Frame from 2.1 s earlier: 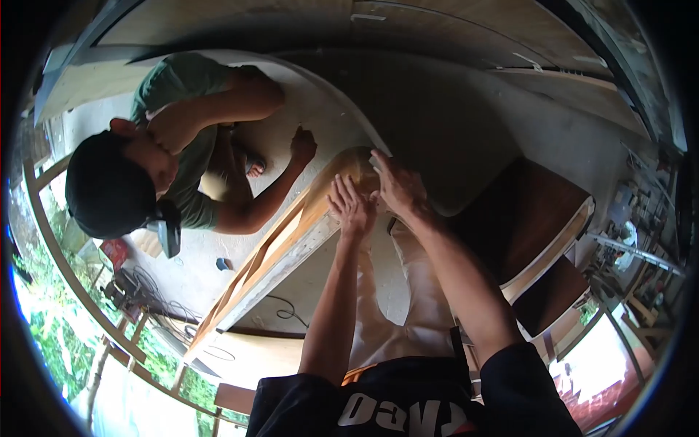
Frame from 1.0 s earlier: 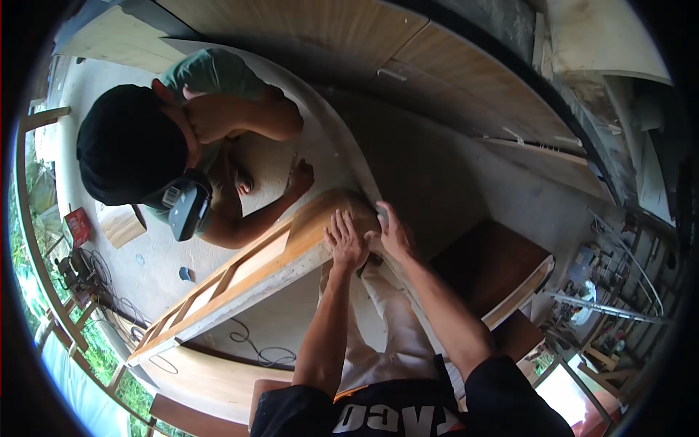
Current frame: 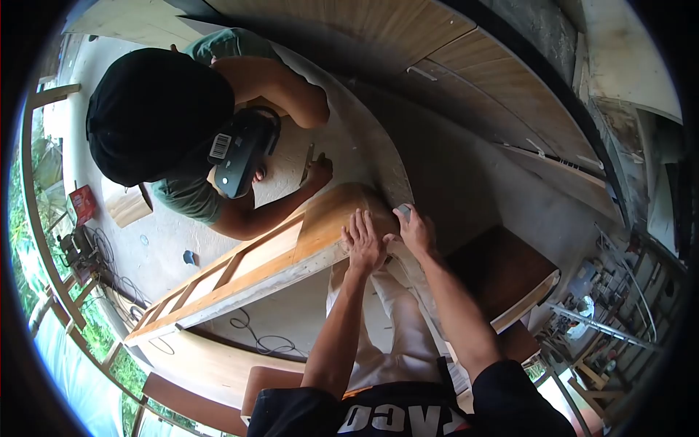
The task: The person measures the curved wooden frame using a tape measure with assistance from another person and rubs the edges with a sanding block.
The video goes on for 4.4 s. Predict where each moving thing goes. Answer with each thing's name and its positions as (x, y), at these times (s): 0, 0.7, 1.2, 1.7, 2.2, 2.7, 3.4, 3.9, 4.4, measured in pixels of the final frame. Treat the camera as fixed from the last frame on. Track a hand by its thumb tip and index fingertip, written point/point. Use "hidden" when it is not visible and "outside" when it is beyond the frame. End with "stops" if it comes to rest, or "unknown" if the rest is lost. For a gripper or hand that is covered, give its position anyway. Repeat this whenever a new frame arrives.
grey sanding block: (404, 211) (391, 204) (398, 233) (454, 343) (444, 319) (449, 293) (429, 289) (447, 306) (466, 323)
yellow tape measure: hidden hidden hidden (471, 303) (468, 303) (465, 293) (451, 299) (443, 295) (446, 295)
left hand: (391, 235)/(364, 212) (391, 235)/(365, 211) (375, 228)/(362, 210) (406, 264)/(413, 238) (417, 269)/(421, 244) (413, 276)/(416, 255) (377, 256)/(380, 237) (380, 249)/(388, 234) (393, 250)/(398, 230)
right hand: (394, 212)/(402, 206) (383, 203)/(390, 198) (402, 245)/(407, 231) (449, 340)/(460, 326) (443, 316)/(454, 310) (443, 301)/(456, 288) (433, 286)/(441, 281) (425, 288)/(436, 273) (462, 323)/(471, 314)

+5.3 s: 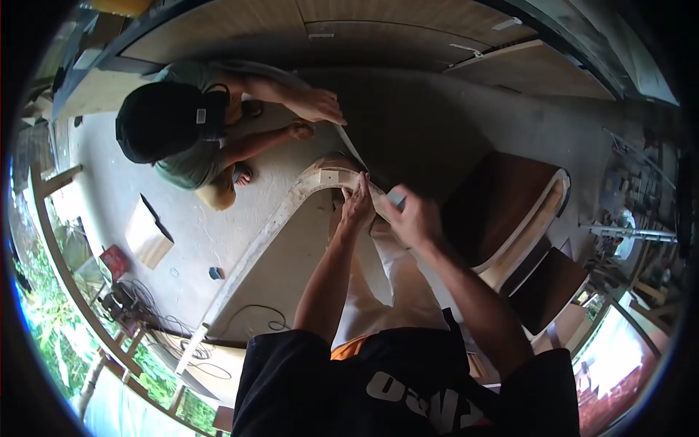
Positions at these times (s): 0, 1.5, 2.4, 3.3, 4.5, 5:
grey sanding block: (395, 198) (404, 187) (367, 187) (412, 238) (423, 256) (392, 223)
yellow tape measure: (378, 191) hidden hidden (419, 208) (421, 220) (398, 204)
left hand: (369, 200)/(362, 172) (368, 198)/(360, 169) (356, 216)/(344, 191) (376, 201)/(373, 174) (376, 208)/(365, 183) (371, 203)/(367, 179)
right hand: (384, 199)/(394, 196) (396, 188)/(404, 188) (361, 188)/(369, 184) (403, 229)/(413, 233) (412, 249)/(423, 254) (386, 215)/(393, 218)

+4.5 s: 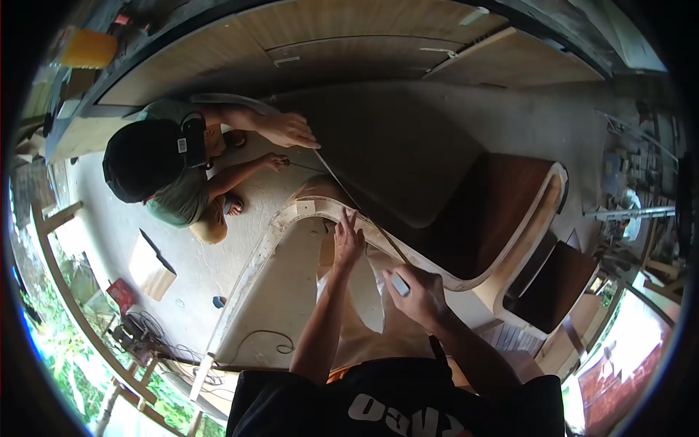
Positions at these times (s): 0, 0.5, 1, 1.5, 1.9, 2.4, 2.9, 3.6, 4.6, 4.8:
grey sanding block: (399, 284) (370, 249) (388, 256) (387, 266) (392, 287) (402, 280) (416, 285) (423, 293) (358, 232) (408, 285)
yellow tape measure: (393, 246) (374, 229) (392, 234) (383, 238) (404, 251) (415, 249) (407, 249) (407, 257) (349, 209) (374, 243)
left hand: (359, 231)/(345, 207) (353, 227)/(345, 203) (356, 232)/(344, 205) (370, 243)/(354, 219) (373, 242)/(359, 218) (376, 244)/(363, 221) (366, 238)/(354, 218) (379, 241)/(357, 220) (348, 195)/(333, 182) (348, 189)/(334, 179)
right hand: (386, 277)/(399, 281) (363, 241)/(371, 243) (379, 252)/(388, 253) (378, 261)/(388, 260) (386, 276)/(395, 279) (396, 269)/(404, 271) (403, 281)/(413, 281) (408, 280)/(419, 288) (353, 229)/(362, 229) (387, 281)/(397, 283)

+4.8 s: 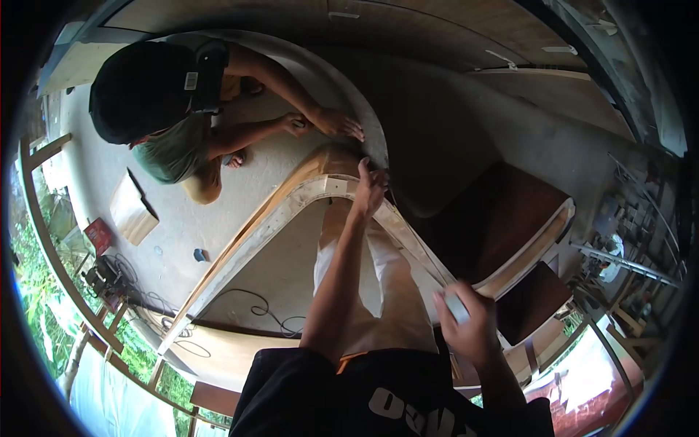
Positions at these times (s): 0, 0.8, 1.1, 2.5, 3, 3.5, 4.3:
grey sanding block: (455, 307) (429, 327) (452, 325) (422, 302) (401, 242) (454, 386) (417, 287)
yellow tape measure: (428, 257) (417, 276) (439, 272) (428, 258) (417, 234) (451, 312) (425, 259)
left hand: (382, 174)/(367, 159) (408, 228)/(389, 206) (421, 236)/(397, 214) (408, 225)/(391, 205) (395, 227)/(389, 202) (437, 280)/(415, 241) (411, 228)/(391, 200)
right hand: (435, 298)/(444, 302) (412, 323)/(414, 316) (442, 330)/(452, 303) (426, 304)/(432, 290) (403, 255)/(410, 252) (447, 394)/(459, 371) (418, 289)/(424, 283)

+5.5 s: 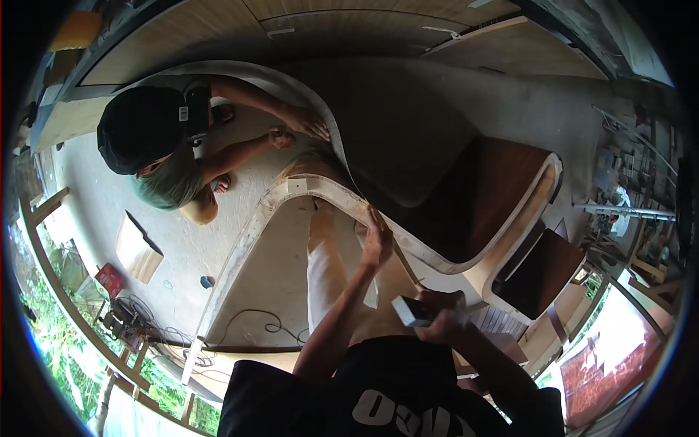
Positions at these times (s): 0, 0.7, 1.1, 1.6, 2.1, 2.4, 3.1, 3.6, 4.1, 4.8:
grey sanding block: (411, 311) (402, 296) (379, 262) (373, 223) (355, 225) (364, 219) (436, 307) (378, 270) (386, 253) hidden
yellow tape measure: (405, 264) (409, 254) (399, 234) (393, 216) (383, 214) (393, 226) (429, 270) (402, 238) (409, 229) (389, 216)
left hand: (387, 231)/(366, 207) (388, 231)/(366, 210) (377, 214)/(353, 197) (358, 210)/(351, 192) (349, 220)/(340, 200) (337, 241)/(325, 222) (401, 236)/(375, 214) (383, 220)/(350, 205) (381, 214)/(354, 201) (397, 214)/(386, 193)
right hand: (411, 316)/(418, 307) (405, 299)/(411, 290) (391, 267)/(395, 261) (381, 227)/(387, 225) (367, 235)/(368, 222) (373, 231)/(376, 219) (434, 312)/(445, 291) (387, 265)/(395, 267) (393, 252)/(396, 242) (371, 234)/(374, 234)

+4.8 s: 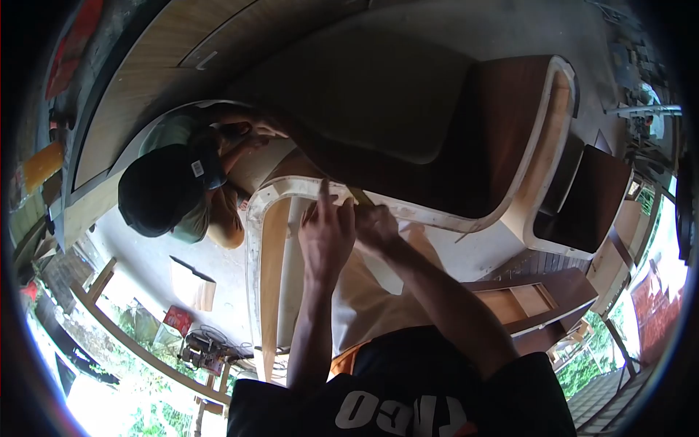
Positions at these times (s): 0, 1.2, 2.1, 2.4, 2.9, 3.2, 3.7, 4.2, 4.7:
yellow tape measure: (359, 197) hidden (356, 202) (373, 214) (416, 247) (398, 215) (388, 215) (371, 200) (357, 191)
left hand: (345, 199)/(326, 180) (388, 219)/(375, 196) (330, 212)/(322, 195) (320, 182)/(315, 167) (439, 285)/(429, 252) (383, 234)/(376, 212) (349, 230)/(344, 213) (336, 202)/(330, 183) (320, 181)/(315, 164)
right hand: (344, 222)/(348, 220) (393, 234)/(396, 229) (347, 228)/(352, 227) (332, 202)/(338, 189) (402, 303)/(404, 290) (379, 246)/(382, 244) (359, 245)/(364, 248) (348, 223)/(352, 222) (334, 207)/(336, 204)

